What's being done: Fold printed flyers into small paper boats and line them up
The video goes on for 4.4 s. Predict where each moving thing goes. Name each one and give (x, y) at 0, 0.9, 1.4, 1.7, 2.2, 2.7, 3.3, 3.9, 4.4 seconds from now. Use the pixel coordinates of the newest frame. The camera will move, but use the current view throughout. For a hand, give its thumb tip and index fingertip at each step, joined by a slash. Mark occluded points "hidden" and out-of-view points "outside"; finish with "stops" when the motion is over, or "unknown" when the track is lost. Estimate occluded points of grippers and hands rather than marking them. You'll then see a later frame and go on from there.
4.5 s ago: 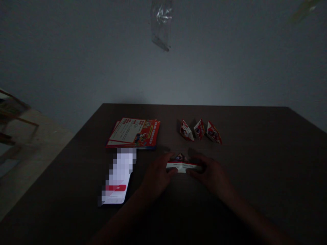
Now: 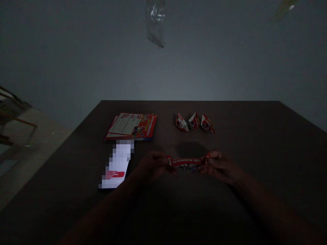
red and white folded flyer: (187, 163) (183, 160) (186, 156) (186, 160) (186, 161) (185, 163) (187, 163) (184, 164) (184, 164)
left hand: (168, 162)/(169, 165) (171, 153)/(171, 154) (172, 151)/(170, 154) (170, 151)/(171, 172) (173, 153)/(173, 168) stops
right hand: (209, 162)/(203, 162) (196, 158)/(195, 160) (197, 146)/(197, 154) (198, 150)/(198, 155) (199, 151)/(199, 164) (201, 152)/(199, 167) (200, 153)/(203, 171) (197, 155)/(197, 170) (194, 156)/(199, 171)

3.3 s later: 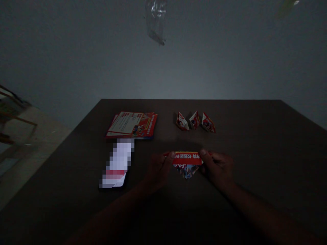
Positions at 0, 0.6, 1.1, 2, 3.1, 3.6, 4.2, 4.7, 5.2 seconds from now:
red and white folded flyer: (187, 162) (185, 163) (184, 163) (178, 155) (180, 161) (180, 161) (180, 161) (183, 161) (187, 164)
left hand: (173, 153)/(171, 170) (174, 153)/(172, 167) (173, 152)/(172, 168) (173, 152)/(170, 143) (180, 168)/(178, 148) (181, 169)/(179, 148) (181, 169)/(180, 148) (180, 169)/(180, 149) (183, 177)/(186, 151)
right hand: (200, 152)/(203, 170) (198, 154)/(198, 169) (195, 155)/(199, 170) (187, 162)/(182, 158) (183, 169)/(180, 159) (185, 167)/(181, 157) (186, 170)/(181, 159) (188, 160)/(184, 156) (187, 157)/(187, 161)

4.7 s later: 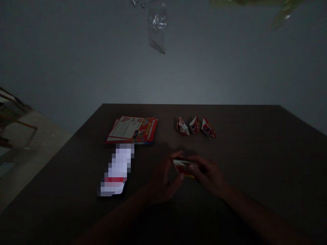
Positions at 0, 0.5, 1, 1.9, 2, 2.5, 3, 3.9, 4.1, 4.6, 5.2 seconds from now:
red and white folded flyer: (184, 167) (189, 170) (191, 171) (182, 164) (181, 165) (179, 165) (178, 168) (181, 176) (183, 179) (185, 186) (184, 170)
left hand: (181, 176)/(181, 155) (184, 184)/(187, 157) (185, 185)/(189, 157) (182, 168)/(171, 145) (182, 166)/(180, 158) (182, 169)/(181, 172) (184, 173)/(178, 176) (188, 183)/(184, 181) (189, 186)/(184, 184) (189, 194)/(181, 191) (185, 173)/(186, 174)
right hand: (189, 167)/(185, 161) (189, 163)/(188, 167) (194, 157)/(190, 161) (190, 165)/(185, 155) (189, 165)/(185, 155) (187, 174)/(193, 188) (186, 175)/(190, 189) (190, 175)/(197, 188) (191, 173)/(196, 187) (190, 177)/(195, 187) (193, 171)/(198, 183)

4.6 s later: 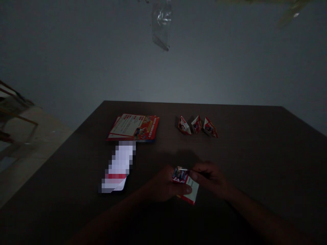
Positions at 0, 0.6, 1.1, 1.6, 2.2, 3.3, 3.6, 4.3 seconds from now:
red and white folded flyer: (185, 184) (185, 168) (187, 173) (189, 179) (189, 186) (190, 191) stops
left hand: (190, 192)/(182, 189) (186, 171)/(187, 173) (189, 175)/(189, 175) (191, 179)/(190, 183) (192, 186)/(192, 187) (193, 192)/(188, 194) (193, 192)/(189, 193) (194, 193)/(187, 195)
right hand: (191, 175)/(196, 186) (194, 170)/(198, 182) (195, 168)/(197, 182) (196, 167)/(201, 181) (193, 172)/(200, 184) (187, 177)/(190, 180) (188, 178)/(191, 182) (190, 179)/(187, 180)

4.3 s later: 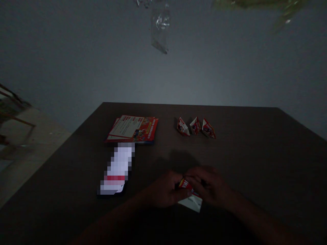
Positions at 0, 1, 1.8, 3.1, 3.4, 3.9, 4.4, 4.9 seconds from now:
red and white folded flyer: (190, 193) (189, 192) (190, 192) (185, 177) (184, 175) (186, 178) (186, 179) (181, 166)
left hand: (193, 195)/(186, 196) (193, 194)/(187, 197) (193, 194)/(191, 197) (188, 178)/(184, 183) (187, 177)/(183, 182) (190, 182)/(184, 188) (190, 185)/(184, 189) (185, 169)/(182, 176)
right hand: (189, 181)/(186, 182) (187, 178)/(187, 181) (190, 181)/(185, 180) (191, 169)/(189, 176) (192, 168)/(188, 169) (191, 169)/(188, 172) (190, 169)/(187, 174) (189, 169)/(191, 179)

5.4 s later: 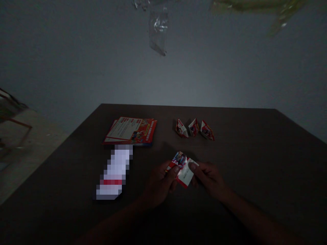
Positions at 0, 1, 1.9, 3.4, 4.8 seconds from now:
red and white folded flyer: (182, 169) (184, 172) (184, 176) (181, 168) (180, 173)
left hand: (179, 166)/(181, 172) (188, 184)/(178, 156) (190, 202)/(182, 157) (186, 184)/(181, 160) (170, 173)/(170, 174)
right hand: (191, 166)/(192, 183) (191, 167)/(193, 183) (189, 171)/(190, 183) (190, 172)/(186, 166) (192, 174)/(189, 175)

